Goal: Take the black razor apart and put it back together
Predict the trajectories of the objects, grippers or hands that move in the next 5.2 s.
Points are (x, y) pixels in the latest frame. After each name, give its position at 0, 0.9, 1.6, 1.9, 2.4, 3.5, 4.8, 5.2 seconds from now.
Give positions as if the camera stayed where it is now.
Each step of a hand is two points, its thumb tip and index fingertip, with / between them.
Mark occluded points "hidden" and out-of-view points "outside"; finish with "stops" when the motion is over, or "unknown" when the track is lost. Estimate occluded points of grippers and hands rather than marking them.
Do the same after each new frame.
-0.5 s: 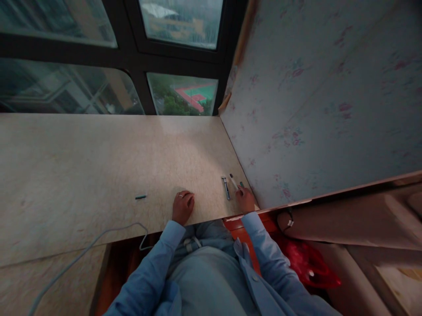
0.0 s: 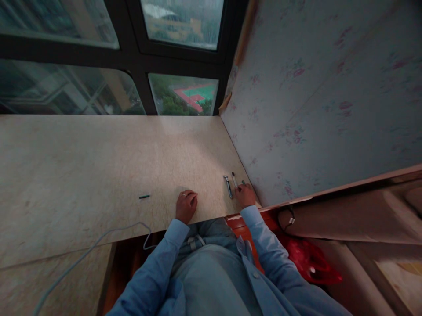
black and silver razor handle: (228, 187) (228, 187) (228, 187) (228, 187) (228, 187) (228, 187) (226, 181) (218, 187)
black and green razor cartridge: (144, 197) (144, 197) (163, 188) (190, 190) (200, 191) (241, 200) (244, 202) (242, 195)
left hand: (195, 197)/(199, 196) (151, 201)/(140, 190) (171, 194)/(158, 179) (194, 196)/(186, 180) (202, 198)/(200, 183) (242, 192)/(239, 180) (227, 184)/(225, 184) (220, 184)/(219, 183)
right hand: (237, 188)/(237, 190) (238, 189)/(237, 187) (216, 191)/(213, 189) (198, 194)/(194, 191) (200, 195)/(198, 194) (242, 204)/(240, 203) (245, 206)/(244, 206) (241, 197)/(240, 198)

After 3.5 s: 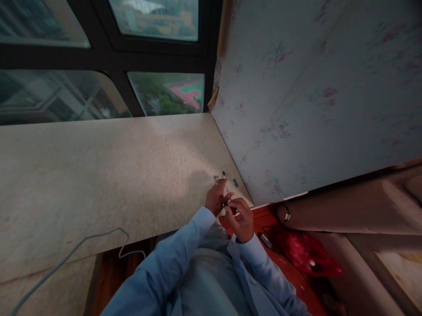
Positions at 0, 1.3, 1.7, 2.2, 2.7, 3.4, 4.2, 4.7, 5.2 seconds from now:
black and silver razor handle: (217, 180) (216, 182) (205, 190) (185, 205) (182, 215) (182, 233) (187, 241) (187, 234) (185, 232)
black and green razor cartridge: (226, 204) (230, 206) (228, 197) (203, 200) (195, 213) (196, 219) (196, 223) (195, 220) (193, 220)
left hand: (231, 192)/(229, 180) (218, 184)/(215, 185) (206, 186)/(206, 185) (195, 203)/(195, 199) (193, 208)/(194, 208) (179, 214)/(194, 218) (187, 230)/(197, 234) (187, 230)/(197, 231) (186, 229)/(195, 233)
right hand: (228, 208)/(226, 207) (231, 209)/(230, 209) (228, 199)/(228, 200) (205, 204)/(207, 203) (198, 220)/(199, 205) (197, 227)/(197, 213) (199, 233)/(194, 215) (199, 229)/(193, 214) (196, 229)/(190, 214)

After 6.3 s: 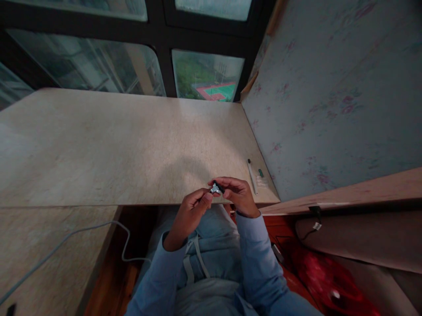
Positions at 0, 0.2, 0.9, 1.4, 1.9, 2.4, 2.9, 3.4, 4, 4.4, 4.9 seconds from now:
black and silver razor handle: (212, 192) (211, 192) (213, 190) (215, 190) (218, 191) (223, 195) (223, 195) (223, 193) (233, 184) (241, 175) (242, 174)
black and green razor cartridge: (220, 186) (219, 186) (220, 184) (223, 184) (226, 185) (232, 189) (230, 190) (231, 187) (233, 167) (241, 163) (241, 163)
left hand: (212, 193)/(212, 206) (213, 193)/(213, 205) (217, 193)/(216, 206) (219, 192)/(219, 206) (220, 193)/(221, 205) (224, 197)/(226, 207) (225, 198)/(222, 212) (225, 195)/(228, 199) (236, 177)/(235, 179) (243, 167)/(240, 173) (244, 166)/(240, 168)
right hand: (222, 195)/(216, 181) (221, 195)/(216, 181) (222, 193)/(216, 181) (223, 194)/(220, 182) (227, 195)/(222, 182) (234, 200)/(227, 185) (233, 200)/(227, 185) (235, 194)/(226, 182) (245, 188)/(242, 184) (256, 190)/(252, 186) (262, 185)/(261, 179)

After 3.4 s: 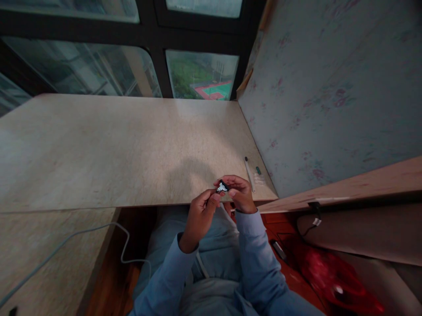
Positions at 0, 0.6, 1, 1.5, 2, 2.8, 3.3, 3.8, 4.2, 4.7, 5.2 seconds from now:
black and silver razor handle: (218, 191) (228, 182) (237, 174) stops
black and green razor cartridge: (225, 185) (228, 166) (236, 161) stops
left hand: (219, 193)/(223, 197) (232, 175)/(231, 177) (240, 165)/(237, 171) (241, 164)/(237, 166) (241, 163)/(235, 163) (226, 165)/(228, 166) stops
right hand: (229, 192)/(221, 181) (241, 186)/(238, 182) (252, 187)/(249, 184) (259, 182)/(259, 176) (258, 181)/(257, 176) (259, 165)/(256, 164) (258, 167)/(254, 162) (260, 177)/(255, 175) (259, 179)/(253, 175) (263, 184)/(260, 176) (260, 182)/(255, 177)

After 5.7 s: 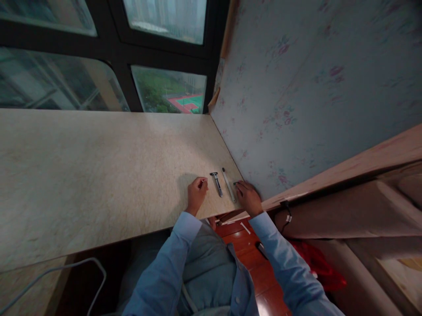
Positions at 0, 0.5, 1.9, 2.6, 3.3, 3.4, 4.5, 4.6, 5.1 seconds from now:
left hand: (206, 180)/(208, 181) (207, 180)/(208, 181) (137, 200)/(140, 211) (137, 199)/(140, 210) (141, 195)/(142, 206) (141, 197)/(142, 207) (138, 199)/(140, 209) stops
right hand: (238, 189)/(233, 185) (239, 190)/(234, 186) (184, 193)/(186, 204) (185, 193)/(186, 203) (187, 192)/(186, 202) (187, 192)/(186, 202) (198, 196)/(195, 206) (210, 195)/(206, 203) (228, 193)/(227, 192)

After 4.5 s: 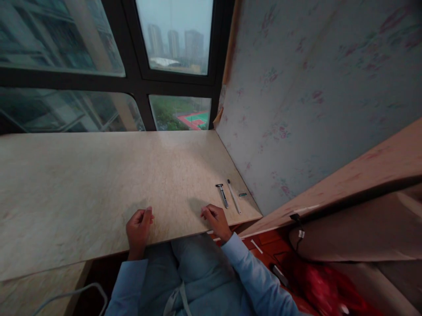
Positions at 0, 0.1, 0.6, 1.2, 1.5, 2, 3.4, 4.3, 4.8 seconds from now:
white toothbrush with dark bristles: (233, 197) (233, 197) (233, 197) (233, 192) (233, 191) (235, 193) (126, 211) (125, 211) (122, 215)
left hand: (151, 209)/(151, 218) (151, 209)/(151, 218) (151, 209)/(152, 216) (150, 209)/(152, 218) (151, 209)/(152, 218) (151, 209)/(152, 217) (127, 212)/(130, 215) (125, 206)/(124, 209) (127, 223)/(121, 217)
right hand: (205, 206)/(202, 217) (216, 205)/(213, 214) (234, 204)/(233, 203) (223, 200)/(225, 202) (224, 201)/(227, 201) (237, 202)/(237, 203) (197, 215)/(197, 212) (245, 201)/(237, 186) (246, 198)/(238, 185)

